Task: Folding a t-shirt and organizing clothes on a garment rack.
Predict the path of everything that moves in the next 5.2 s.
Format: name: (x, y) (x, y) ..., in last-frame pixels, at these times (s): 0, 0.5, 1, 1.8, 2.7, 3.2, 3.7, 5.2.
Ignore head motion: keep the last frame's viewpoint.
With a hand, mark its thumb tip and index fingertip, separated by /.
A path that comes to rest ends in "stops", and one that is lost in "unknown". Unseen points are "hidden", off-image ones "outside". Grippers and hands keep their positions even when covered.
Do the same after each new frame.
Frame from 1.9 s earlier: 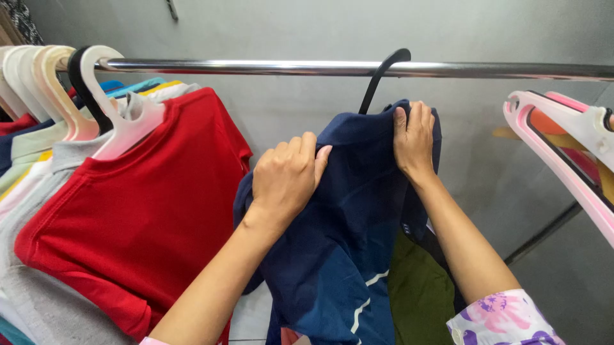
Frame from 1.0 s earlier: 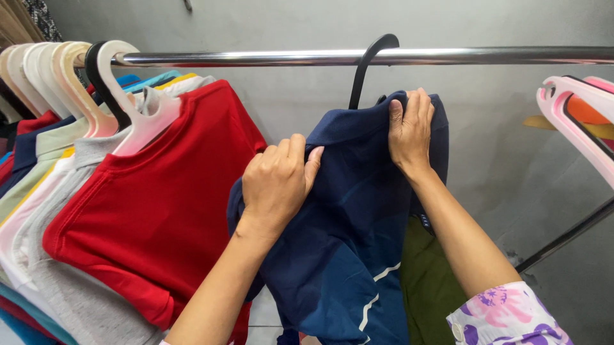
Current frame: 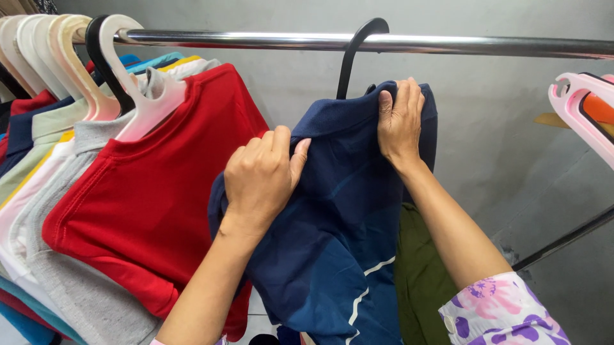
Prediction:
navy striped polo shirt on black hanger: (328, 211) (318, 213) (307, 213) (298, 213) (277, 215) (272, 214) (268, 216) (255, 216)
left hand: (308, 139)/(280, 148) (296, 141)/(268, 150) (283, 141)/(253, 152) (268, 141)/(239, 153) (238, 142)/(210, 153) (228, 142)/(199, 154) (222, 146)/(193, 155) (202, 141)/(174, 153)
right hand: (382, 95)/(389, 89) (367, 96)/(374, 90) (356, 94)/(362, 88) (341, 95)/(349, 89) (316, 94)/(325, 88) (308, 94)/(316, 89) (300, 96)/(309, 90) (283, 91)/(292, 87)

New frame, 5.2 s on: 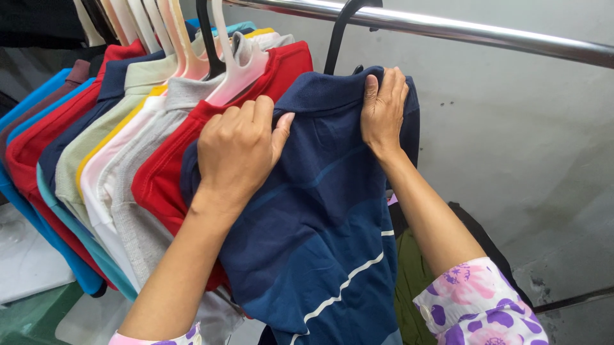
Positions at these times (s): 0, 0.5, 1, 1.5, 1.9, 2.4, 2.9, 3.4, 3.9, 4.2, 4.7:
navy striped polo shirt on black hanger: (315, 199) (313, 201) (311, 199) (306, 198) (303, 194) (299, 194) (298, 195) (296, 195) (295, 197) stops
left hand: (289, 114)/(260, 119) (285, 114)/(256, 119) (280, 111)/(252, 118) (273, 111)/(248, 120) (269, 110)/(243, 118) (264, 109)/(239, 117) (261, 107)/(236, 117) (258, 106)/(233, 117) (256, 106)/(230, 118) (254, 107)/(228, 118) (253, 104)/(225, 116)
right hand: (369, 80)/(376, 77) (364, 79)/(370, 75) (358, 75)/(363, 73) (349, 75)/(353, 71) (344, 72)/(348, 68) (338, 71)/(340, 68) (334, 70)/(337, 66) (332, 68)/(336, 64) (329, 69)/(334, 64) (327, 68)/(331, 63) (325, 66)/(328, 62)

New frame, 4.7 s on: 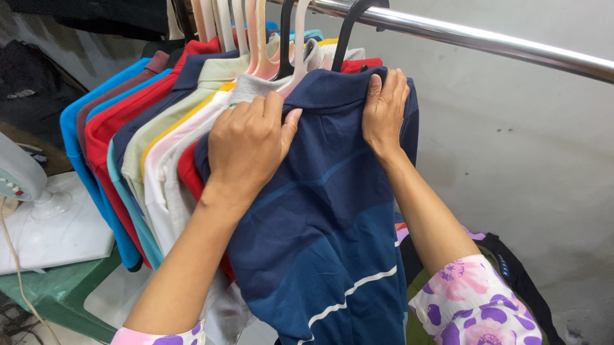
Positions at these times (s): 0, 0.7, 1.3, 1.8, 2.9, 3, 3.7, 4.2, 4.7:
navy striped polo shirt on black hanger: (320, 203) (319, 204) (317, 202) (311, 201) (308, 199) (308, 199) (305, 197) (304, 195) (303, 190)
left hand: (299, 109)/(270, 117) (297, 109)/(268, 115) (286, 101)/(267, 105) (286, 99)/(263, 108) (276, 96)/(256, 106) (276, 96)/(257, 100) (266, 99)/(255, 98) (263, 96)/(253, 98) (259, 95)/(250, 101)
right hand: (375, 79)/(378, 76) (373, 79)/(376, 76) (365, 76)/(366, 74) (358, 74)/(361, 76) (349, 70)/(352, 72) (349, 69)/(351, 72) (344, 69)/(347, 56) (345, 66)/(349, 57) (342, 64)/(350, 55)

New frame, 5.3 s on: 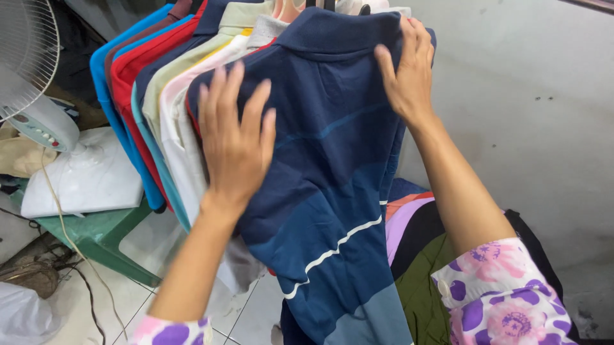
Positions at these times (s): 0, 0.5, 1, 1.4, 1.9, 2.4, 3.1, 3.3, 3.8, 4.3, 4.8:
navy striped polo shirt on black hanger: (317, 161) (319, 162) (304, 140) (309, 128) (304, 147) (297, 146) (308, 146) (313, 146) (314, 154) (306, 138) (323, 129)
left hand: (272, 111)/(266, 80) (304, 259)/(297, 280) (276, 238)/(260, 222) (291, 236)/(274, 241) (260, 229)/(263, 235) (239, 234)/(256, 233) (229, 236)/(241, 241) (257, 235)/(245, 234) (223, 239)/(217, 237) (261, 245)/(257, 243) (318, 230)/(324, 218)
right hand: (379, 48)/(400, 17) (383, 167)/(391, 155) (358, 139)/(357, 136) (369, 144)/(373, 136) (376, 141)/(381, 142) (369, 138)/(362, 152) (391, 156)/(392, 165) (403, 153)/(403, 161) (418, 165)/(416, 171) (251, 181)/(262, 144) (304, 115)/(328, 83)

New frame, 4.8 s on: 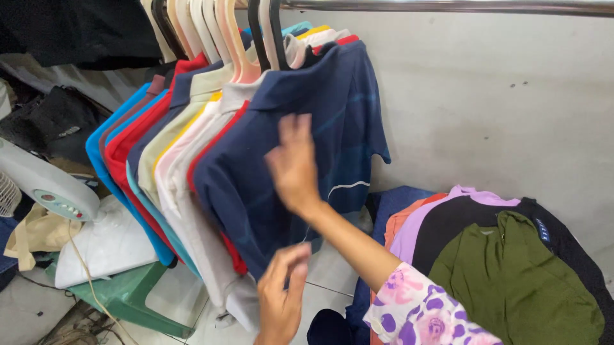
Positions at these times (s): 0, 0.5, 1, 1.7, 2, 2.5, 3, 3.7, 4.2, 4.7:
navy striped polo shirt on black hanger: (293, 163) (288, 169) (290, 173) (285, 174) (286, 175) (291, 176) (276, 177) (293, 180) (302, 165) (300, 155)
left hand: (306, 265)/(311, 250) (292, 191)/(289, 171) (234, 126)/(218, 107) (194, 143)/(179, 141) (160, 152)/(160, 135) (273, 141)/(253, 116) (435, 152)/(438, 117) (239, 125)/(215, 114) (244, 132)/(231, 128) (255, 199)/(236, 195)
right hand: (272, 154)/(286, 120) (310, 168)/(305, 155) (351, 91)/(368, 54) (359, 46)/(365, 71) (392, 55)/(393, 76) (418, 86)/(411, 101) (441, 98)/(402, 107) (380, 108)/(408, 89) (252, 198)/(268, 171) (285, 218)/(280, 186)

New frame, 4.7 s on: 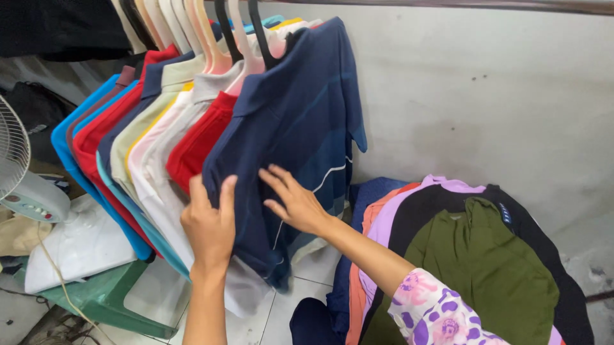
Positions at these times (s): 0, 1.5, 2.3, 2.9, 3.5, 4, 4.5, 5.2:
navy striped polo shirt on black hanger: (283, 149) (258, 158) (252, 141) (262, 170) (254, 144) stops
olive green long-sleeve shirt: (475, 278) (475, 278) (475, 278) (475, 278) (475, 278) (475, 278) (484, 285) (497, 283)
left hand: (235, 181)/(217, 177) (314, 191)/(299, 160) (300, 172)/(298, 153) (254, 112)/(247, 85) (410, 254)/(406, 230) (405, 276)/(395, 252) (370, 232)/(367, 234) (407, 265)/(391, 266)
right hand: (266, 203)/(260, 172) (296, 282)/(294, 276) (334, 192)/(324, 184) (271, 132)/(260, 87) (435, 284)/(439, 266) (470, 270)/(490, 262) (514, 280)/(517, 283) (558, 300)/(570, 307)

